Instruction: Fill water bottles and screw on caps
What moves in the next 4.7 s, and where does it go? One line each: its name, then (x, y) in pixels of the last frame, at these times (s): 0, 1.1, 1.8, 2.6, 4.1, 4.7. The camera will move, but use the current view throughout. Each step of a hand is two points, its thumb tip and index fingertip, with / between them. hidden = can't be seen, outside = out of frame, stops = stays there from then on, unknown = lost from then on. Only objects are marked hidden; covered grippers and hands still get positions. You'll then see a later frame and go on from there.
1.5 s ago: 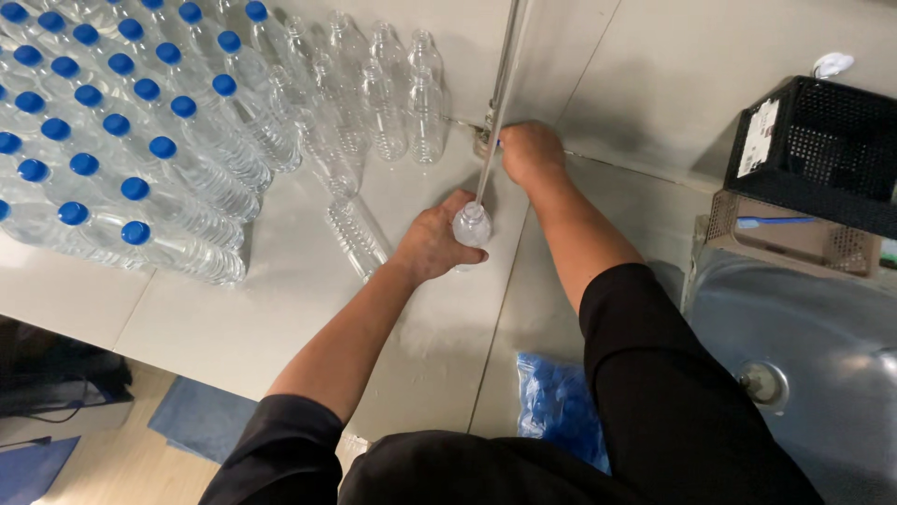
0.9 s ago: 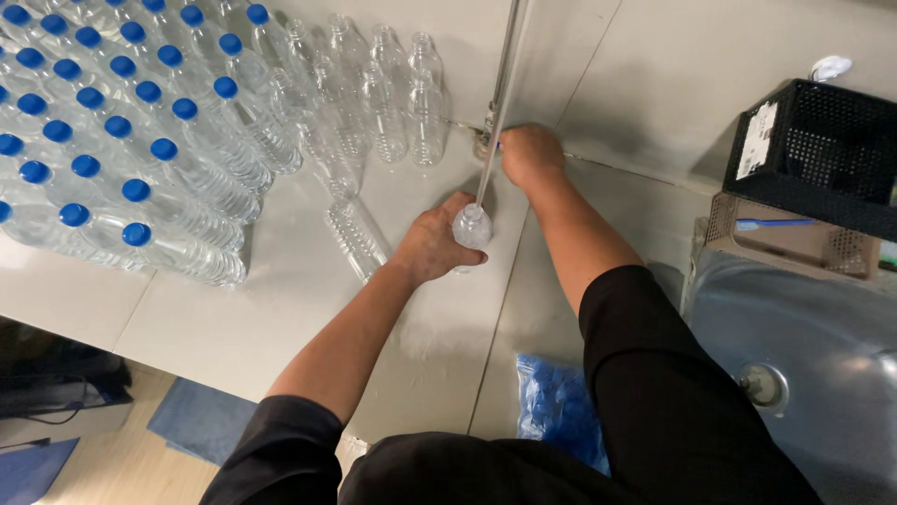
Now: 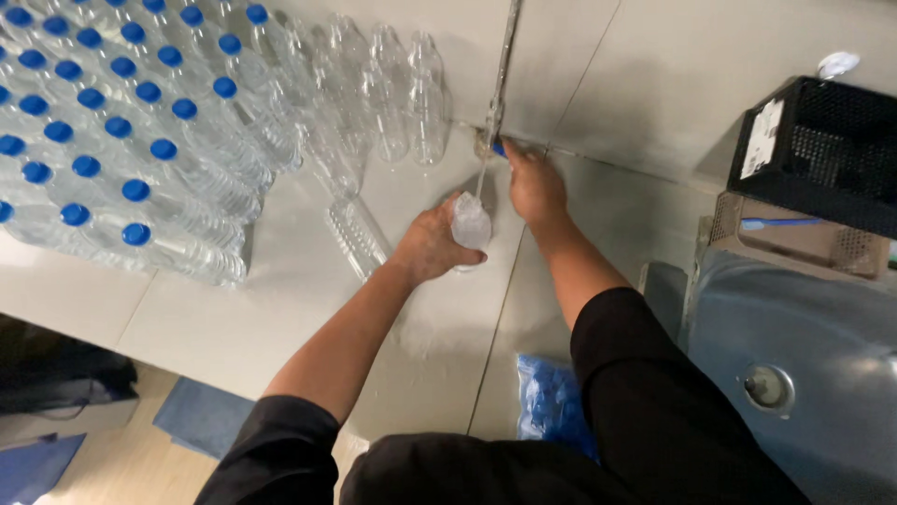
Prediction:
plastic bag of blue caps: (552, 404) (552, 404) (552, 404) (575, 426) (545, 414) (545, 414)
left hand: (486, 259)/(472, 201) (484, 259)/(479, 209) (480, 254)/(476, 200) (465, 273)/(440, 202) (482, 276)/(452, 192) (495, 254)/(484, 209)
right hand: (516, 167)/(505, 139) (511, 150)/(501, 142) (522, 199)/(529, 158) (628, 429)/(636, 421) (474, 226)/(470, 202) (447, 224)/(494, 213)

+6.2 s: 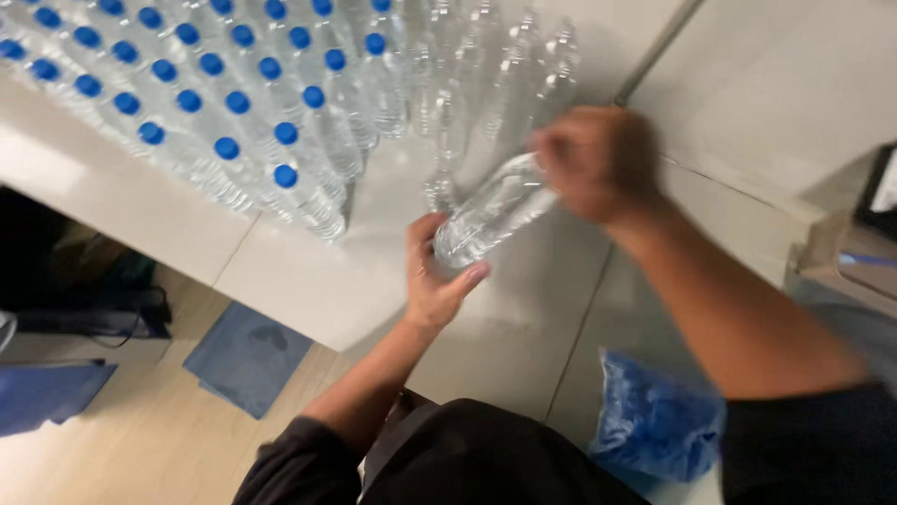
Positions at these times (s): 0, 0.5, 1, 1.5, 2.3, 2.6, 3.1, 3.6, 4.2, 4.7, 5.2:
clear plastic bottle: (493, 210) (355, 187) stops
clear plastic bottle: (442, 196) (442, 196) (517, 249) (564, 217) (579, 222) stops
left hand: (490, 269)/(442, 216) (349, 246)/(311, 248) (515, 275)/(532, 227) (601, 241)/(592, 193) (609, 244)/(604, 194) stops
right hand: (533, 136)/(554, 160) (322, 179)/(352, 146) (616, 151)/(635, 142) (613, 137)/(614, 153) (617, 134)/(616, 149) (614, 130)/(617, 146) (615, 128)/(620, 142) (611, 123)/(617, 142) (610, 125)/(617, 138) (617, 127)/(619, 141) (623, 125)/(619, 143)

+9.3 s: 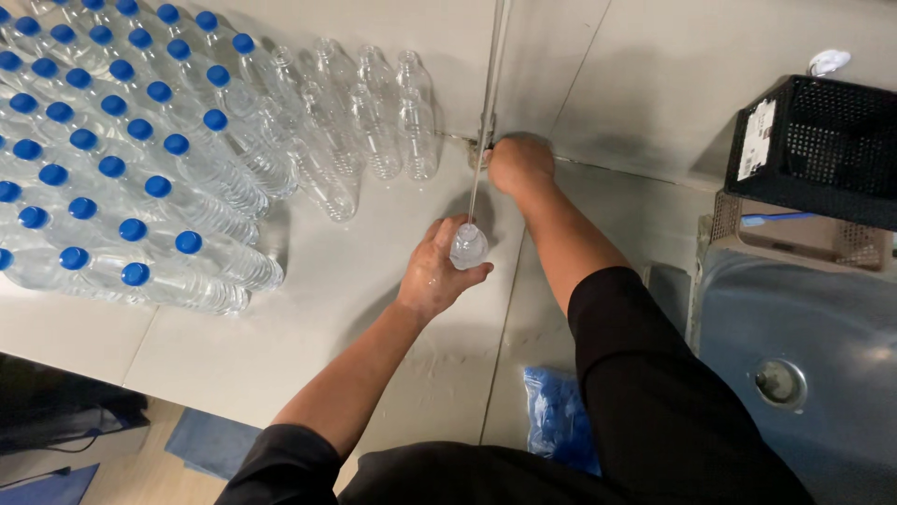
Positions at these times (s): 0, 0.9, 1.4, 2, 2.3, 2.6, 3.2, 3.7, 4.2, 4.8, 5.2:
blue bottle cap: hidden hidden hidden hidden hidden (569, 366) (479, 306) (469, 240) (471, 241) (475, 237) (465, 227)
plastic bag of blue caps: (559, 418) (559, 418) (559, 418) (586, 426) (597, 429) (558, 435) stops
left hand: (489, 270)/(472, 220) (495, 274)/(475, 217) (484, 275)/(471, 213) (458, 294)/(429, 228) (424, 338)/(396, 287) (510, 387)/(511, 349) (484, 323)/(486, 296) (464, 292)/(442, 212) (498, 275)/(486, 229) (484, 279)/(491, 231) (489, 272)/(481, 213)
right hand: (487, 148)/(501, 162) (497, 178)/(503, 154) (652, 369)/(654, 365) (633, 431)/(644, 422) (665, 453)/(665, 442) (576, 372)/(569, 360) (482, 326)/(493, 300) (473, 246)/(462, 225) (479, 249)/(477, 239) (465, 257)/(485, 228) (440, 234)/(483, 221)

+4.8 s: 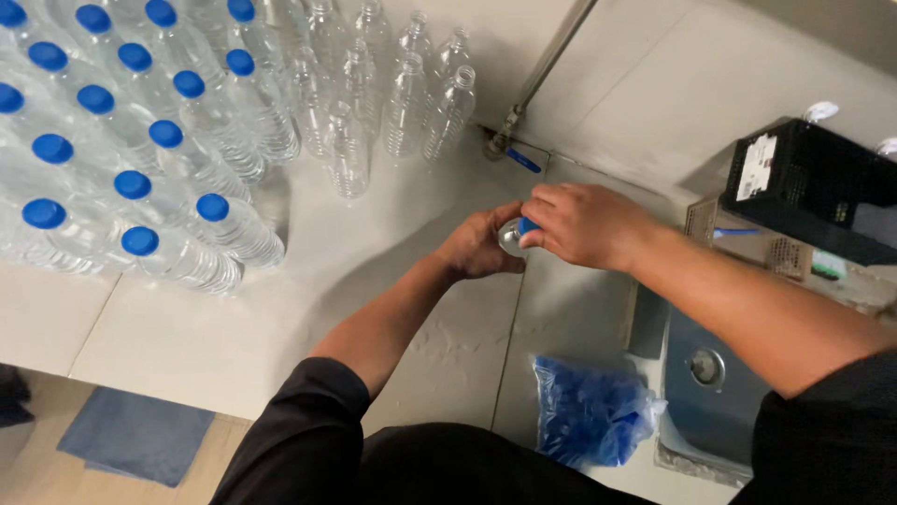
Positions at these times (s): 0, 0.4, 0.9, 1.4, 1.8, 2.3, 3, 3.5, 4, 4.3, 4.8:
clear plastic bottle: (514, 237) (509, 227) (497, 265) (468, 298) (442, 241) (320, 219) (276, 189) stops
clear plastic bottle: (349, 151) (349, 151) (349, 151) (349, 151) (349, 151) (349, 151) (349, 151) (481, 237) (493, 233) stops
blue bottle cap: (527, 226) (522, 215) hidden hidden hidden (286, 183) (248, 150) stops
blue tap lever: (524, 160) (524, 160) (524, 160) (524, 160) (524, 160) (524, 160) (518, 151) (514, 144) stops
left hand: (524, 267)/(532, 220) (531, 261)/(525, 202) (454, 246)/(460, 254) (414, 259)/(454, 293) (395, 236)/(387, 236) (340, 290)/(319, 280) (382, 164)/(309, 120) (516, 270)/(507, 218) (525, 263)/(519, 217) (531, 260)/(522, 213) (534, 260)/(520, 215)
right hand: (521, 245)/(539, 218) (501, 220)/(542, 210) (567, 236)/(598, 249) (511, 271)/(550, 287) (495, 211)/(493, 227) (278, 183)/(307, 181) (495, 136)/(513, 139) (514, 143)/(516, 158) (520, 140)/(520, 151) stops

